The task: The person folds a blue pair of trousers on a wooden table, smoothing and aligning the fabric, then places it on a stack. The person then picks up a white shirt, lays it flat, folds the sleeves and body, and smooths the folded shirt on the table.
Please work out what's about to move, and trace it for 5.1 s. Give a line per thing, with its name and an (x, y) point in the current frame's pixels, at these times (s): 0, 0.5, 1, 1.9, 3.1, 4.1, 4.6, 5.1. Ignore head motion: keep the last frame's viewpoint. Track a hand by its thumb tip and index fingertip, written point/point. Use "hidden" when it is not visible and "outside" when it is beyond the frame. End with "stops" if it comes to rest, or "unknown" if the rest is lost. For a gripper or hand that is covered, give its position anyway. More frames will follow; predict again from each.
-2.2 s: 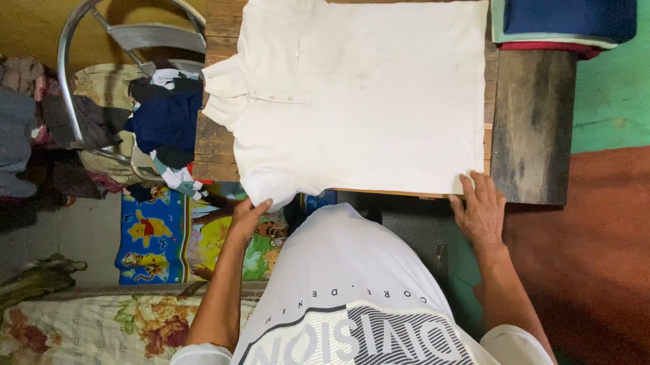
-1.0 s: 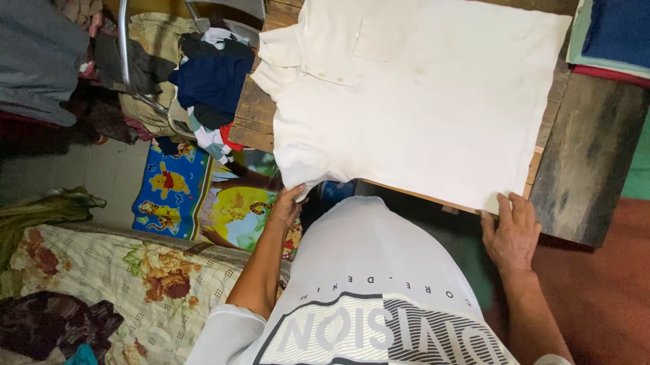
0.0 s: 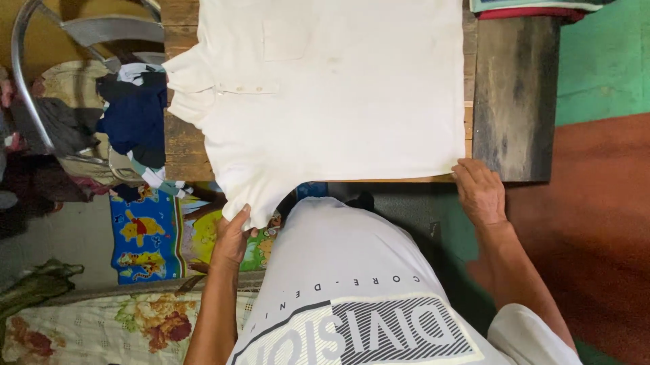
white polo shirt: (327, 89) (337, 100) (336, 81) (334, 81) (340, 88) (336, 90) (332, 86) (324, 92)
left hand: (250, 204)/(250, 203) (249, 220)/(251, 218) (219, 100)/(227, 105) (226, 167)/(218, 154) (210, 181)/(205, 167) (280, 147)/(258, 125) (280, 148)/(252, 124) (278, 147)/(252, 125)
right hand: (453, 173)/(452, 170) (471, 182)/(471, 187) (477, 104)/(478, 98) (452, 152)/(457, 133) (458, 155)/(460, 152) (435, 138)/(455, 118) (285, 101)/(295, 80) (274, 100)/(281, 84)

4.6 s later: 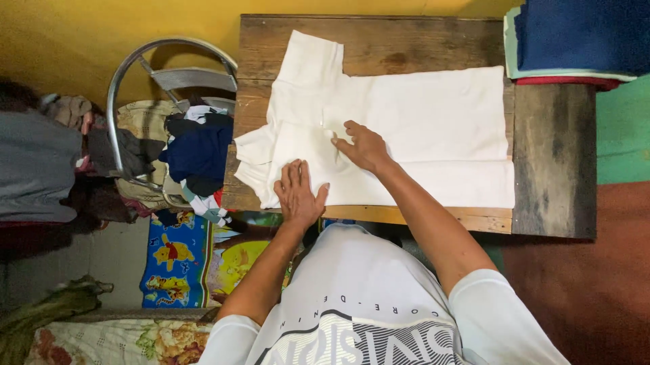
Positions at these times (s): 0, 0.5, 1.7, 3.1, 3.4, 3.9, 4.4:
left hand: (327, 185)/(305, 162) (326, 184)/(304, 163) (293, 136)/(287, 133) (321, 156)/(308, 137) (321, 157)/(308, 138) stops
right hand: (336, 144)/(346, 127) (326, 143)/(332, 129) (320, 166)/(324, 143) (471, 151)/(487, 134) (456, 153)/(473, 135) (461, 176)/(477, 155) (469, 190)/(485, 174)

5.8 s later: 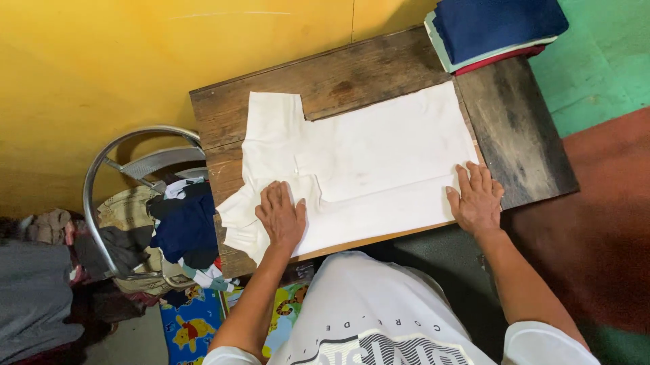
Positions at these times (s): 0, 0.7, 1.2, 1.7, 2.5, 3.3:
right hand: (449, 188)/(458, 167) (331, 176)/(330, 156) (391, 122)/(397, 103) (406, 125)/(412, 106) (320, 99)/(322, 87) (274, 122)/(273, 116)

